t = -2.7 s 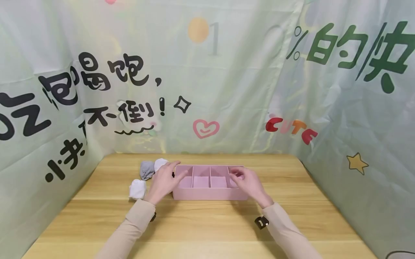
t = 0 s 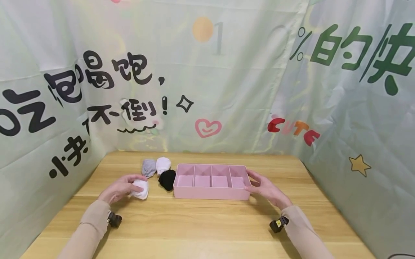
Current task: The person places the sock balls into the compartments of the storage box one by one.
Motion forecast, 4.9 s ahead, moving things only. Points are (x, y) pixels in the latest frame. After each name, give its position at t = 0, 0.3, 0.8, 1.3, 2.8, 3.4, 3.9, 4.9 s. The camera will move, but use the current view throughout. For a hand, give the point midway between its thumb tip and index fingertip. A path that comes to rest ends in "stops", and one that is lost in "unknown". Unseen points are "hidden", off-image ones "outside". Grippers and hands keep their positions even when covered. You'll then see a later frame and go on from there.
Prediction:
white sock ball: (140, 189) (138, 188) (147, 180) (154, 169) (183, 172) (185, 179) stops
left hand: (147, 186) (146, 185) (152, 177) (161, 166) (188, 167) (183, 164) (173, 169) (171, 175)

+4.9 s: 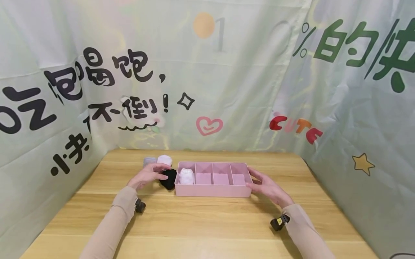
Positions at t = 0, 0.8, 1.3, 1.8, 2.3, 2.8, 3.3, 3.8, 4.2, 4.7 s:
black sock ball: (168, 178) (168, 179) (167, 180) (167, 182) (163, 179) (163, 172) (168, 168) (177, 165) (183, 167) (193, 169)
left hand: (172, 173) (174, 177) (176, 179) (174, 180) (169, 177) (168, 170) (173, 166) (181, 162) (187, 163) (195, 167)

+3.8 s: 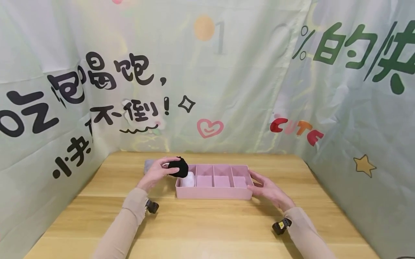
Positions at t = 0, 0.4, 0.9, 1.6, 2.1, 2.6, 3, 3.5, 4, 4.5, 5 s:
black sock ball: (178, 168) (184, 169) (194, 171) (202, 173) (204, 179) stops
left hand: (182, 164) (188, 166) (196, 169) (204, 171) (204, 174) (199, 169) (190, 165) (177, 166) (166, 165) (156, 162) (152, 162)

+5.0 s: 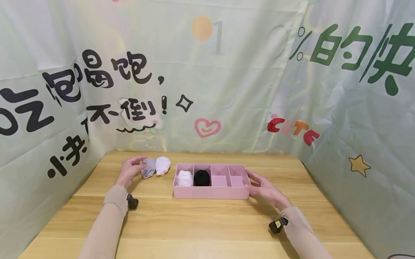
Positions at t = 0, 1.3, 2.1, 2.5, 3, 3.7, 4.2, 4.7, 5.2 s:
gray sock ball: (148, 168) (147, 170) (153, 166) (160, 164) (171, 163) (191, 166) (203, 170) (212, 171) (218, 174)
left hand: (149, 161) (154, 165) (157, 161) (165, 159) (177, 159) (196, 163) (206, 166) (215, 167) (221, 170)

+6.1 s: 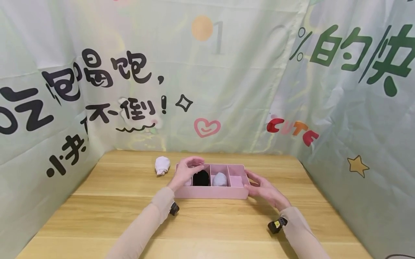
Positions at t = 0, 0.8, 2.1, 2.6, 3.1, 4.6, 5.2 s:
left hand: (207, 164) (186, 161) (166, 158) (163, 157) (162, 159) (168, 165) (167, 158)

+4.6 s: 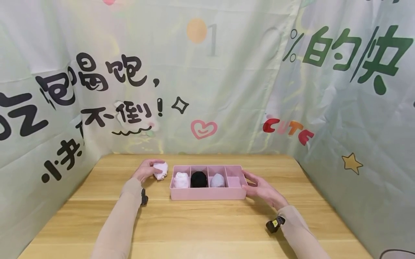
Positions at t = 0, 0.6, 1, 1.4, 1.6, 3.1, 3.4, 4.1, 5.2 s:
white sock ball: (160, 170) (160, 163) (163, 160) (165, 159) (168, 160) (191, 165) (196, 166) (207, 169) (226, 169)
left hand: (165, 167) (164, 160) (167, 158) (169, 157) (173, 158) (197, 165) (201, 166) (213, 170) (231, 171)

